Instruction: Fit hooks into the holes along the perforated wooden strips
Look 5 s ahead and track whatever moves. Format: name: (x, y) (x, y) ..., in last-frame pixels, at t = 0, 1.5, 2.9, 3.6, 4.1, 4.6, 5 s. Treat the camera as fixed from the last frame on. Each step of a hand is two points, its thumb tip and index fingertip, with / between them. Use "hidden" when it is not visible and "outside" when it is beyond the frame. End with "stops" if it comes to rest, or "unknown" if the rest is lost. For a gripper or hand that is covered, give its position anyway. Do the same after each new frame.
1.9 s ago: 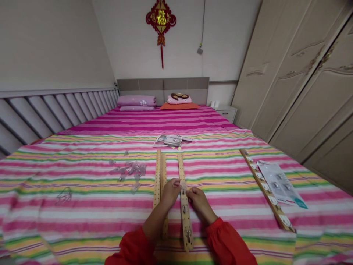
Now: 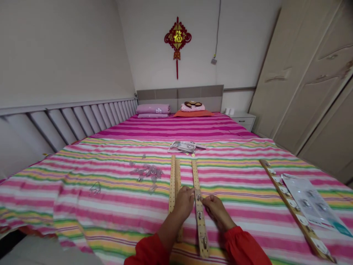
metal hook with clear pad: hidden (185, 199) (198, 184) stops
left hand: (193, 194)/(197, 189) (182, 193)/(185, 192) (188, 187)/(193, 181) (189, 189)/(195, 181) (190, 189)/(195, 182) (192, 186)/(196, 181) (175, 174)/(180, 170)
right hand: (200, 194)/(208, 204) (203, 196)/(205, 203) (200, 181)/(207, 186) stops

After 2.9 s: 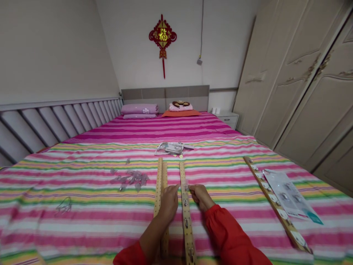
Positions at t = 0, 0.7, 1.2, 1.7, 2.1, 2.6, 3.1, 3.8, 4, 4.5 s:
metal hook with clear pad: hidden hidden hidden hidden hidden hidden (138, 178) (173, 181) (180, 178) (183, 176)
left hand: (175, 193)/(181, 184) (176, 195)/(183, 184) (177, 194)/(183, 185) (179, 191)/(183, 185) (161, 179)/(167, 174) (143, 178)/(147, 178) (140, 175)/(138, 177) (172, 177)/(170, 179) (179, 174)/(176, 176) unknown

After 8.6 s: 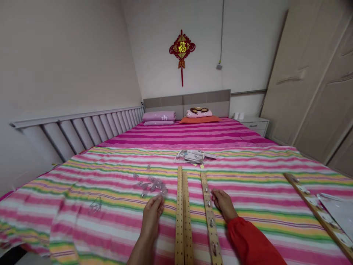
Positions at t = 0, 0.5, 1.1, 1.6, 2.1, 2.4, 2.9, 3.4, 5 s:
metal hook with clear pad: (163, 194) (195, 198) (207, 197) (209, 182) (205, 178) (204, 179) (203, 178) (205, 179) (208, 187)
left hand: (162, 196)/(161, 198) (193, 196)/(189, 199) (205, 197)/(204, 198) (201, 180)/(202, 177) (196, 180)/(201, 174) (194, 184)/(201, 175) (197, 183)/(202, 175) (198, 183)/(202, 176) (164, 210)/(165, 210)
right hand: (212, 186)/(215, 197) (206, 188)/(206, 190) (209, 195)/(211, 197) (211, 181)/(213, 185) (207, 178)/(211, 181) (206, 176)/(207, 178) (206, 175)/(206, 177) (206, 181)/(212, 181) (240, 261)/outside

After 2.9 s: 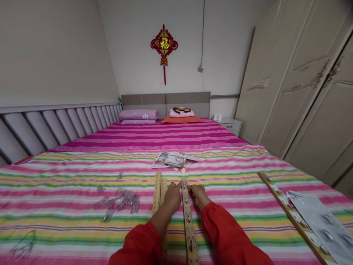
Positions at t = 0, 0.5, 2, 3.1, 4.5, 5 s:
perforated wooden strip with several hooks: (189, 223) (189, 223) (189, 223) hidden (325, 258) (330, 264)
metal hook with clear pad: (184, 185) (185, 187) (188, 196) (188, 196) hidden hidden
left hand: (176, 192)/(182, 181) (178, 192)/(183, 182) (131, 240)/(135, 237) (136, 237)/(137, 237) unknown
right hand: (187, 181)/(187, 184) (187, 188)/(193, 189) outside unknown

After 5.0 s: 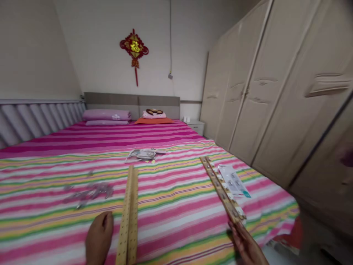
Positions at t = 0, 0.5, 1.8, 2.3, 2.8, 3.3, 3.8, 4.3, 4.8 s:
metal hook with clear pad: hidden hidden hidden (105, 197) (124, 205) (146, 229) (154, 226) (153, 196) (151, 178)
left hand: (111, 214)/(111, 216) (109, 216)/(112, 218) (101, 207)/(105, 211) (106, 201)/(107, 203) (118, 211)/(121, 210) (140, 238)/(144, 238) (150, 243)/(153, 247) (144, 195)/(147, 196) (146, 178)/(149, 177)
right hand: (234, 225)/(234, 222) (146, 252)/(144, 264) unknown

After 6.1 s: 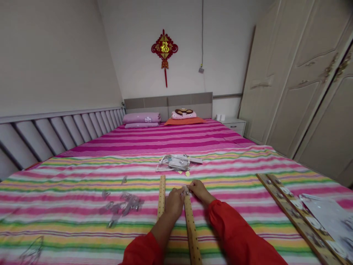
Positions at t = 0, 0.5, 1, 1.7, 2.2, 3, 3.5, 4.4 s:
left hand: (184, 192)/(186, 190) (186, 192)/(187, 189) (185, 197)/(183, 189) (152, 222)/(157, 219) (151, 225)/(157, 222) (151, 226)/(157, 223) (150, 227)/(157, 223) (133, 200)/(134, 202)

